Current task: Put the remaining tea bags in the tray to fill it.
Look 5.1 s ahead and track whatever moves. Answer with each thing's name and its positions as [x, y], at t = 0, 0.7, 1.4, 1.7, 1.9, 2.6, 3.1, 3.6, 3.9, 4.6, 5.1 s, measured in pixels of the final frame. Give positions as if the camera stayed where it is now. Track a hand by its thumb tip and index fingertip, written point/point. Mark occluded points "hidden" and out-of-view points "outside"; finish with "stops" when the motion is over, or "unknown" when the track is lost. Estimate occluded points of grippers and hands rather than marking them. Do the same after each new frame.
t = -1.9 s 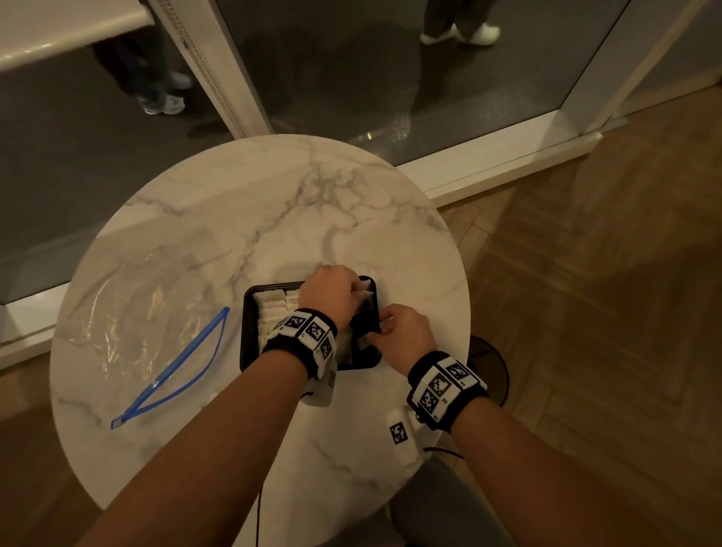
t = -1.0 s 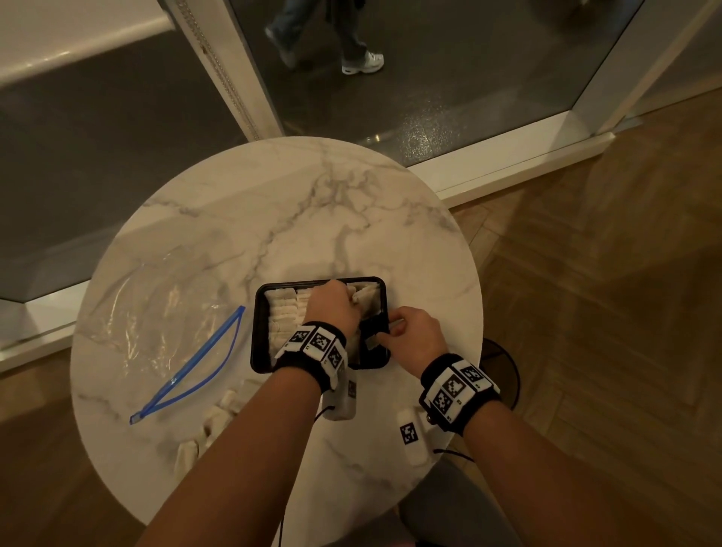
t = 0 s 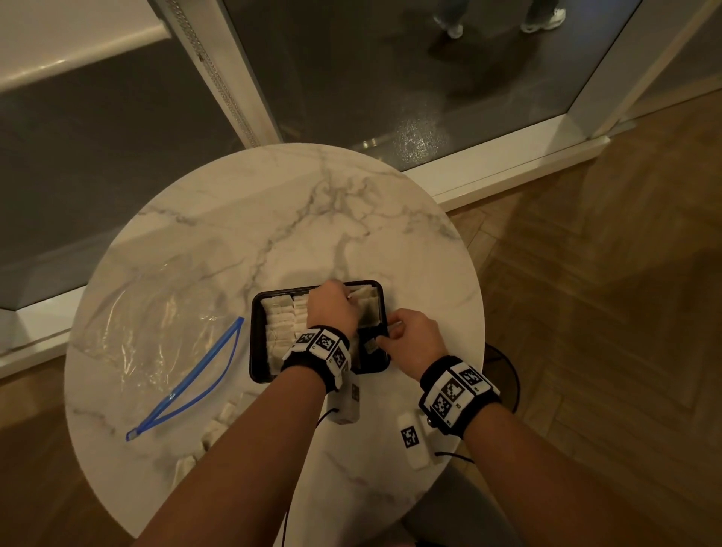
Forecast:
left hand: [356, 299]/[350, 303] [348, 305]/[352, 303] [356, 284]/[358, 283] [359, 309]/[352, 315] [358, 314]/[360, 321] [364, 310]/[359, 311] [311, 312]/[307, 314] [218, 457]/[217, 463] [187, 483]/[184, 473] [205, 456]/[214, 446] [176, 442]/[156, 428]
right hand: [379, 337]/[384, 325] [380, 336]/[384, 324] [382, 337]/[387, 325] [381, 338]/[388, 324] [380, 338]/[387, 324] [382, 337]/[386, 326] [398, 322]/[396, 317] [333, 352]/[329, 345] [249, 441]/[244, 432] [255, 426]/[257, 421] [257, 432]/[252, 419]

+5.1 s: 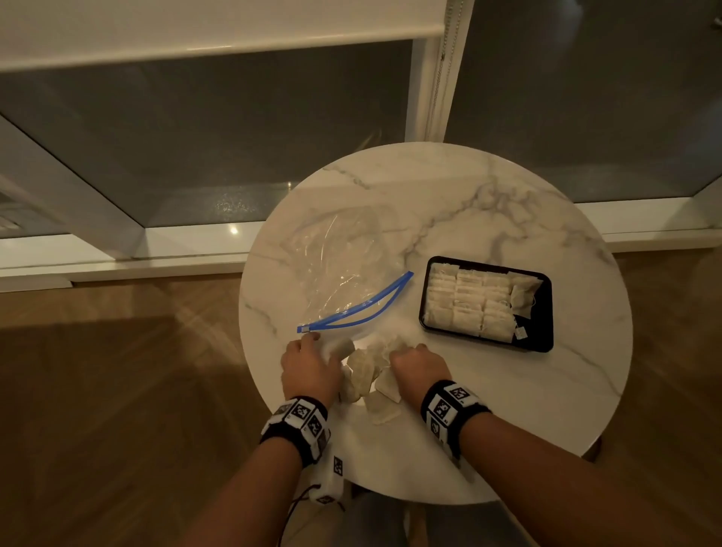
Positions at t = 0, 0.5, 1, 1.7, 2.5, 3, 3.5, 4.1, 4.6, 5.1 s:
white tea bag: hidden [398, 344] [477, 323] [526, 306] [524, 307] stops
left hand: [337, 353]/[318, 338] [394, 361]/[386, 332] [470, 331]/[460, 326] [547, 343]/[526, 334] [551, 341]/[515, 333] [547, 343]/[520, 338] [548, 346]/[520, 342] [546, 346]/[520, 343] [546, 344]/[520, 340] [547, 343]/[522, 337]
right hand: [409, 368]/[400, 358] [419, 355]/[422, 356] [496, 324]/[497, 317] [538, 297]/[530, 299] [538, 298]/[527, 301] [530, 299]/[520, 299] [536, 294]/[527, 290] [539, 289]/[535, 290] [522, 283]/[526, 286] [524, 279]/[531, 289]

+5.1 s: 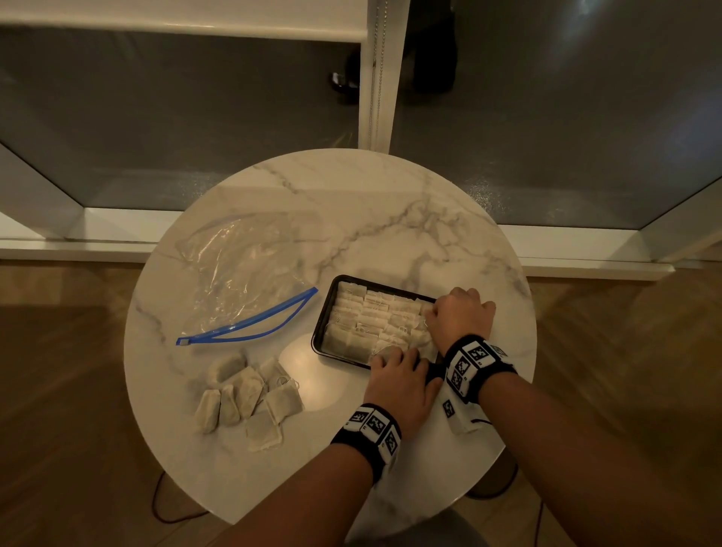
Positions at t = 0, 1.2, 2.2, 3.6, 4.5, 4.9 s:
white tea bag: [283, 403] [283, 403] [281, 399] [384, 370] [421, 351] [423, 353]
left hand: [438, 377]/[422, 367] [438, 378]/[423, 370] [245, 447]/[251, 434] [333, 409]/[330, 399] [423, 396]/[417, 387] [432, 394]/[420, 383]
right hand: [430, 307]/[438, 317] [441, 311]/[441, 311] [275, 415]/[296, 395] [395, 363]/[395, 361] [432, 338]/[424, 336] [448, 327]/[452, 303]

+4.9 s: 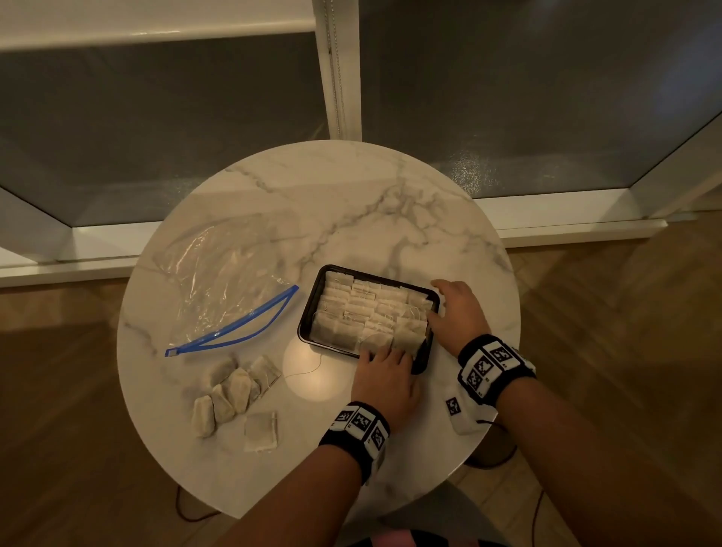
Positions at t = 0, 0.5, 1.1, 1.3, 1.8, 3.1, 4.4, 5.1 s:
black plastic tray: [369, 318] [367, 323] [365, 324] [359, 326] [342, 319] stops
white tea bag: [264, 372] [264, 372] [264, 372] [264, 372] [264, 372] [294, 383] [403, 332] [403, 326]
white tea bag: [240, 389] [240, 389] [240, 389] [240, 389] [240, 389] [240, 389] [311, 379] hidden
left hand: [417, 376]/[407, 366] [418, 377]/[406, 364] [391, 379]/[395, 365] [343, 385]/[349, 376] [237, 434]/[241, 416] [260, 442]/[266, 405] [306, 370]/[312, 365] [318, 347]/[320, 345]
right hand: [429, 309]/[432, 285] [422, 315]/[428, 289] [426, 310]/[429, 287] [396, 320]/[397, 296] [270, 395]/[265, 386] [292, 396]/[294, 369] [409, 328]/[410, 324] [418, 331]/[411, 329]

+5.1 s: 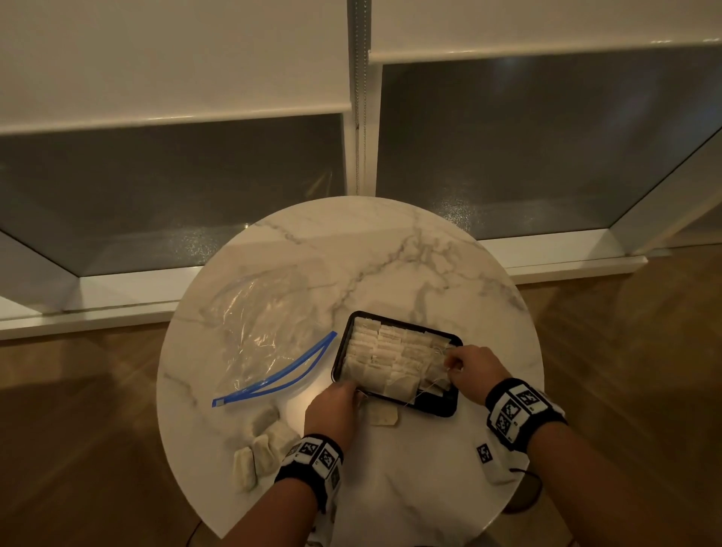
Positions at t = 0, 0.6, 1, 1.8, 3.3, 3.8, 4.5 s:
white tea bag: [439, 368] [424, 360] [422, 363] [422, 367] hidden hidden hidden
white tea bag: hidden hidden hidden [372, 414] [369, 399] [431, 369] [424, 374]
left hand: [361, 391]/[361, 389] [352, 383]/[354, 381] [354, 383]/[355, 380] [369, 423]/[377, 407] [360, 410]/[358, 407] [406, 406]/[409, 397] [407, 421]/[411, 406]
right hand: [455, 372]/[446, 370] [436, 358]/[428, 356] [432, 358]/[425, 354] [429, 384]/[429, 384] [377, 403]/[375, 399] [441, 357]/[431, 351] [429, 362]/[422, 360]

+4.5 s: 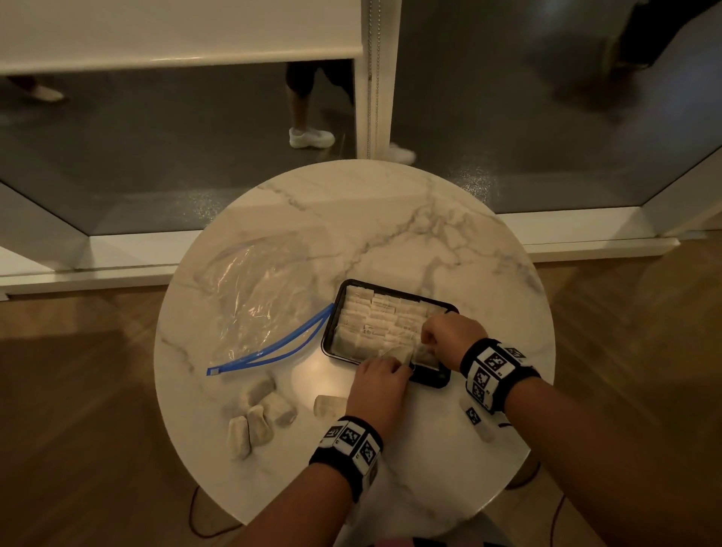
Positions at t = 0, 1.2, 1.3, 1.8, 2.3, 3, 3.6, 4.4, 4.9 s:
white tea bag: [329, 407] [329, 407] [325, 411] [328, 407] [333, 415] [379, 388] [427, 348] [371, 349] [359, 347]
white tea bag: [239, 436] hidden hidden [239, 438] [240, 448] [240, 436] [340, 340] [354, 327] [342, 336]
left hand: [405, 400]/[410, 386] [280, 413]/[275, 401] [253, 418]/[233, 405] [249, 436]/[239, 420] [246, 441]/[241, 426] [250, 426]/[249, 424] [338, 327]/[344, 326] [341, 331]/[353, 312] [283, 383]/[287, 365]
right hand: [432, 342]/[425, 339] [344, 387]/[341, 386] [335, 408]/[331, 396] [333, 417]/[339, 397] [332, 428]/[344, 414] [382, 386]/[381, 382] [430, 340]/[426, 343] [371, 333]/[368, 332] [357, 339]/[358, 338]

